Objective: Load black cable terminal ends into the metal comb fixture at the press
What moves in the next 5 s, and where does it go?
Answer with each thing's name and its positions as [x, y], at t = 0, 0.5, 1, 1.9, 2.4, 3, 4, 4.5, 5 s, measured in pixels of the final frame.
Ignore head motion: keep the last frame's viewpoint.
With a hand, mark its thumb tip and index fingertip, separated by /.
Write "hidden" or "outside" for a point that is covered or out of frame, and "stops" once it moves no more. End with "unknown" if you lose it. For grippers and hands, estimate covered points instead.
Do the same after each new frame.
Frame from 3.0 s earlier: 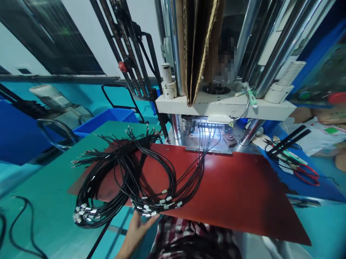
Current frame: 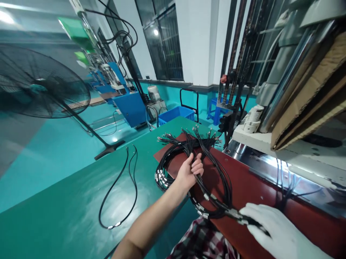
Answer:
black cable bundle with bare metal terminals: [208, 194] [261, 209] outside outside outside outside outside outside outside
metal comb fixture bar: [287, 191] [287, 191] [287, 191] [293, 195] [239, 172] [312, 220] [309, 212] [305, 211] [305, 212]
left hand: [191, 153]/[200, 157] outside unknown
right hand: [257, 222]/[243, 211] [272, 157]/[222, 145] unknown

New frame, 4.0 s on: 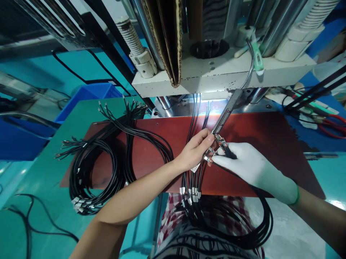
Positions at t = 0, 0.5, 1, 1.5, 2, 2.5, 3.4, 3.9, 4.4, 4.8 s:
left hand: [217, 136]/[212, 144] [213, 134]/[212, 145] [217, 139]/[209, 146] [213, 136]/[210, 145] [214, 138]/[210, 147] [214, 138]/[212, 147] [215, 139]/[210, 148] [216, 141]/[209, 148] [209, 134]/[206, 142] [211, 137]/[206, 144]
right hand: [212, 157]/[220, 162] [214, 151]/[213, 157] [211, 153]/[217, 159] [222, 150]/[220, 148] [218, 152]/[218, 159] [217, 154]/[215, 157] [215, 151]/[220, 160] [219, 145]/[219, 148] [221, 137]/[225, 143] [215, 139]/[221, 148]

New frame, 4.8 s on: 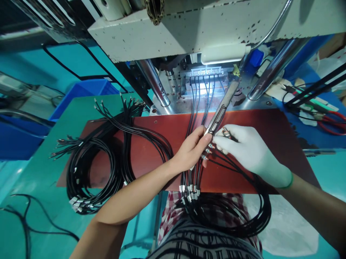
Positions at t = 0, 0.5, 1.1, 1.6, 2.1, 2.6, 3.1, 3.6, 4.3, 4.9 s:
metal comb fixture bar: [215, 123] [218, 123] [222, 128] [220, 130] [220, 135] stops
left hand: [212, 135]/[206, 142] [212, 135]/[207, 143] [215, 139]/[209, 147] [216, 139]/[207, 146] stops
right hand: [216, 136]/[222, 146] [231, 139]/[226, 129] [226, 137]/[230, 146] [235, 134]/[233, 144] [227, 138]/[233, 153] [241, 136]/[237, 135] [244, 132]/[246, 141] [234, 133]/[235, 140] [236, 139]/[236, 140] [229, 146]/[233, 143]

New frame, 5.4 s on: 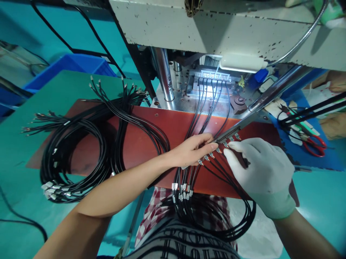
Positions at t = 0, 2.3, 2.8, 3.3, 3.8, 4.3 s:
black cable bundle with bare metal terminals: [249, 205] [240, 163] stops
metal comb fixture bar: [221, 140] [227, 133] stops
black cable bundle with molded ends: [185, 175] [190, 139] [238, 148] [131, 167] [139, 158] [139, 158]
metal comb fixture bar: [213, 76] hidden hidden [210, 113] stops
left hand: [221, 145]/[207, 151] [222, 101]/[223, 107] [263, 153]/[246, 169] [140, 96]/[130, 97] [192, 113]/[192, 111] [204, 111]/[201, 107]

